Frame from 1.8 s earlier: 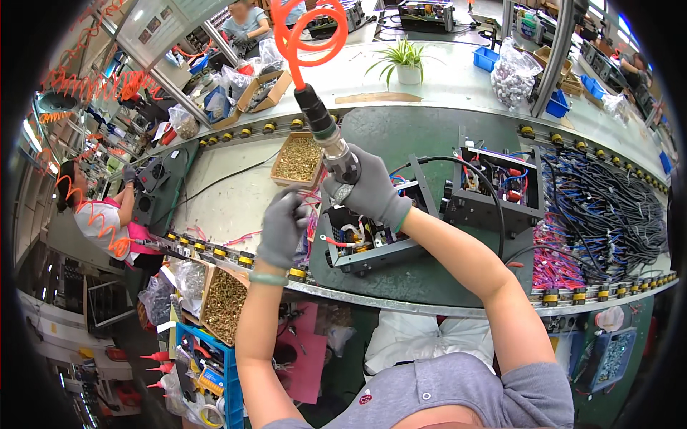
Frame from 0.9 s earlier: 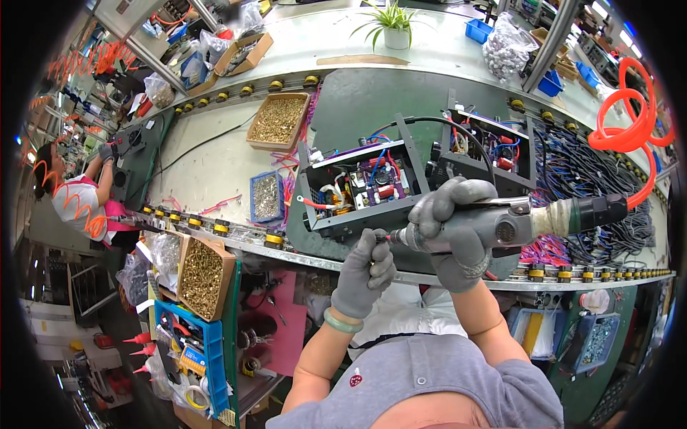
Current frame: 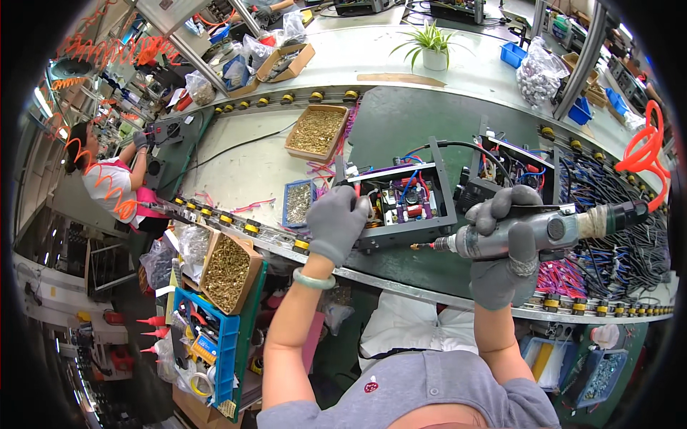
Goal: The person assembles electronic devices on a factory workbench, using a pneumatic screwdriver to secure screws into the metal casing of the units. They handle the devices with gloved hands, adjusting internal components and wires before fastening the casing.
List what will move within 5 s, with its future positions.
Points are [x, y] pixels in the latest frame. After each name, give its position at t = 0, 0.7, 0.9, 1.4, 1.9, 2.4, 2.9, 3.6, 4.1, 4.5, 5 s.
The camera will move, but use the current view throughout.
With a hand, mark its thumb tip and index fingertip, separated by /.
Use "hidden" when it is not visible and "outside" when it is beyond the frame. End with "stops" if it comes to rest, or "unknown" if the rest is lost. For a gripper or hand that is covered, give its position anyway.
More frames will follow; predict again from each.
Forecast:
pneumatic screwdriver: [542, 233] [535, 212] [498, 192] [368, 187] [383, 177] [507, 246] [572, 265] [601, 270] [621, 292] [617, 290] [614, 280]
black power cable: [496, 159] [496, 159] [496, 159] [496, 159] [496, 159] [496, 159] [496, 159] [496, 159] [518, 197] [560, 107] [603, 140]
left hand: [363, 199]/[351, 203] [367, 227]/[365, 228] [369, 225]/[366, 226] [375, 228]/[372, 219] [305, 203]/[308, 197] [412, 262]/[426, 256] [457, 239]/[467, 248] [492, 244]/[492, 260] [507, 236]/[506, 214] [518, 98]/[504, 93] [490, 148]/[476, 142]
right hand: [524, 236]/[520, 186] [512, 222]/[510, 175] [454, 200]/[464, 162] [348, 213]/[351, 186] [354, 202]/[358, 177] [473, 256]/[480, 218] [562, 262]/[559, 231] [602, 266]/[595, 240] [619, 296]/[622, 260] [616, 290]/[614, 256] [615, 277]/[610, 250]

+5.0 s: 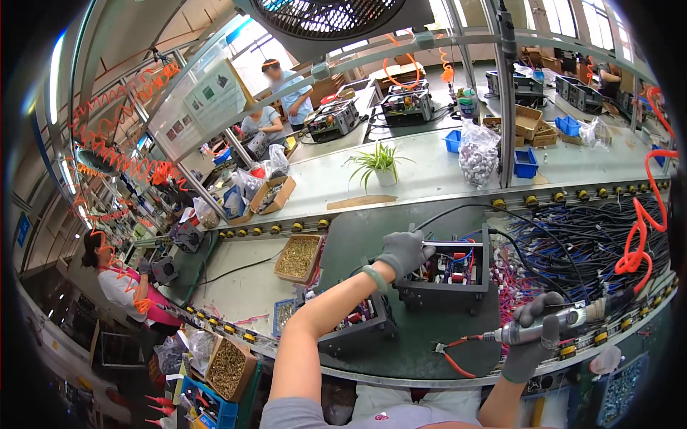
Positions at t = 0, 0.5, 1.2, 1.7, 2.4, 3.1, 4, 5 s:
pneumatic screwdriver: [560, 321] [532, 313] [527, 280] [484, 220] [430, 213] [493, 304] [509, 323] [538, 317]
left hand: [428, 248]/[416, 246] [431, 260]/[418, 248] [426, 266]/[424, 263] [428, 266]/[427, 262] [430, 267]/[429, 266] [416, 314]/[431, 314] [424, 320]/[439, 325] [416, 275]/[414, 269]
right hand: [555, 319]/[550, 295] [524, 310]/[518, 290] [506, 281]/[508, 263] [449, 226]/[460, 215] [415, 222]/[423, 208] [463, 312]/[475, 272] [492, 339]/[495, 295] [527, 308]/[530, 287]

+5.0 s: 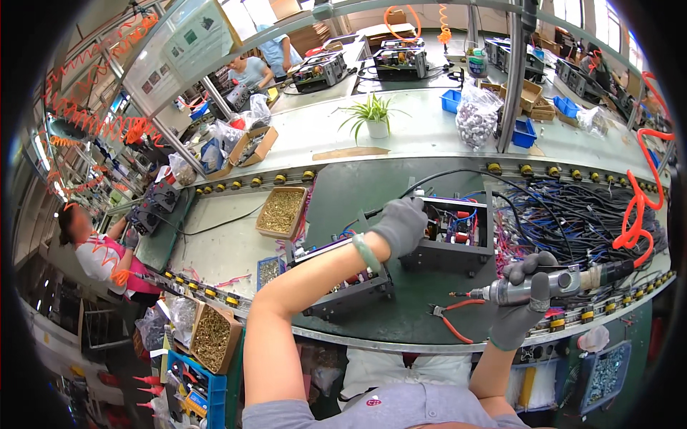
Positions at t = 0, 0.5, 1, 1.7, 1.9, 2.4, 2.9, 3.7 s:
pneumatic screwdriver: [551, 284] [547, 273] [547, 272] [541, 242] [531, 224] [507, 223] [449, 189] [455, 223]
left hand: [414, 231]/[411, 225] [397, 227]/[398, 224] [423, 224]/[421, 228] [420, 240]/[414, 239] [420, 244]/[414, 243] [422, 245]/[418, 244] [430, 240]/[434, 231] [193, 305]/[193, 299]
right hand: [543, 274]/[543, 253] [537, 268]/[536, 246] [533, 267]/[535, 245] [527, 237]/[526, 220] [515, 217]/[516, 203] [474, 220]/[491, 201] [422, 198]/[432, 180] [433, 207]/[432, 198]

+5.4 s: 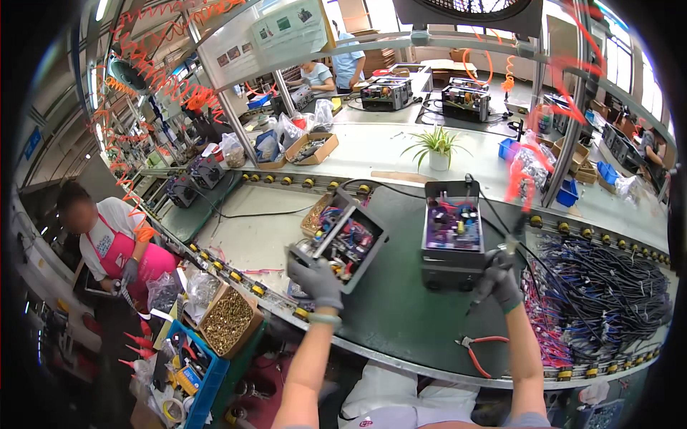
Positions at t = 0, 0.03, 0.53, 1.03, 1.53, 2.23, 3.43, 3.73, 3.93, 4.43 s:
pneumatic screwdriver: [500, 264] [503, 265] [509, 270] [509, 295] [453, 352] [440, 358] [415, 370] [413, 366] [413, 367] [406, 362]
black metal electronic unit: [346, 241] [348, 244] [374, 263] [398, 248] [401, 236] stops
left hand: [313, 260]/[292, 253] [325, 265]/[302, 258] [346, 286]/[339, 271] [408, 292]/[370, 279] [315, 279]/[313, 275] [318, 275]/[319, 275] [375, 301]/[379, 309] [377, 298]/[379, 307] [377, 294]/[379, 305] [370, 287]/[370, 299]
right hand: [484, 269]/[481, 255] [495, 270]/[493, 256] [503, 267]/[500, 261] [489, 284]/[502, 275] [444, 364]/[455, 326] [448, 349]/[435, 349] [406, 380]/[404, 352] [401, 378]/[414, 342] [404, 371]/[401, 347] [392, 363]/[392, 336]

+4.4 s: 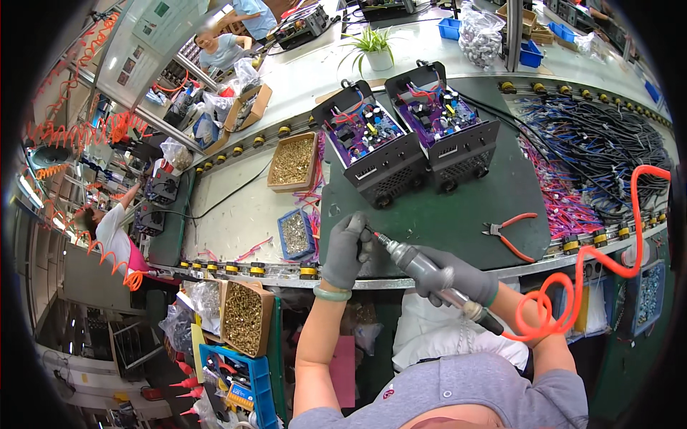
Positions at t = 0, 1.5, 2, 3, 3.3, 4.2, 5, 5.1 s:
pneumatic screwdriver: [436, 280] [396, 260] [393, 262] [480, 293] [478, 292] [470, 289] stops
black metal electronic unit: [370, 145] [370, 143] [367, 146] [348, 160] stops
left hand: [359, 212]/[366, 225] [356, 173]/[361, 165] [347, 172]/[358, 166] [377, 240]/[375, 236] [410, 236]/[406, 232] [398, 228]/[400, 228] [395, 237]/[398, 230] [391, 233]/[396, 227]
right hand: [422, 287]/[408, 257] [379, 248]/[379, 227] [373, 241]/[373, 239] [463, 284]/[460, 282] [462, 285]/[459, 282] [456, 288]/[445, 272] [456, 292]/[447, 277] [456, 295]/[444, 277]

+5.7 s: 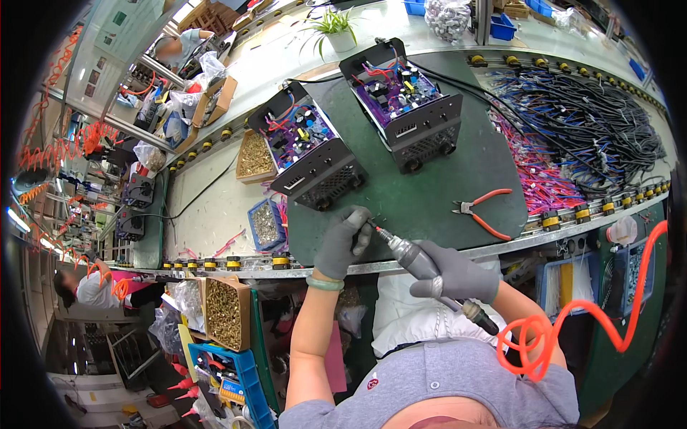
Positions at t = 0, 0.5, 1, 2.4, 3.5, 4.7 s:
pneumatic screwdriver: [434, 277] [420, 266] [416, 233] [451, 271] [452, 264] [455, 234]
left hand: [363, 210]/[367, 221] [344, 193]/[351, 204] [330, 144]/[306, 135] [371, 199]/[367, 196] [389, 189]/[397, 198] [371, 128]/[388, 128]
right hand: [412, 291]/[410, 246] [399, 278]/[393, 240] [392, 220]/[388, 209] [432, 266]/[431, 259] [436, 273]/[432, 244] [439, 219]/[433, 210]

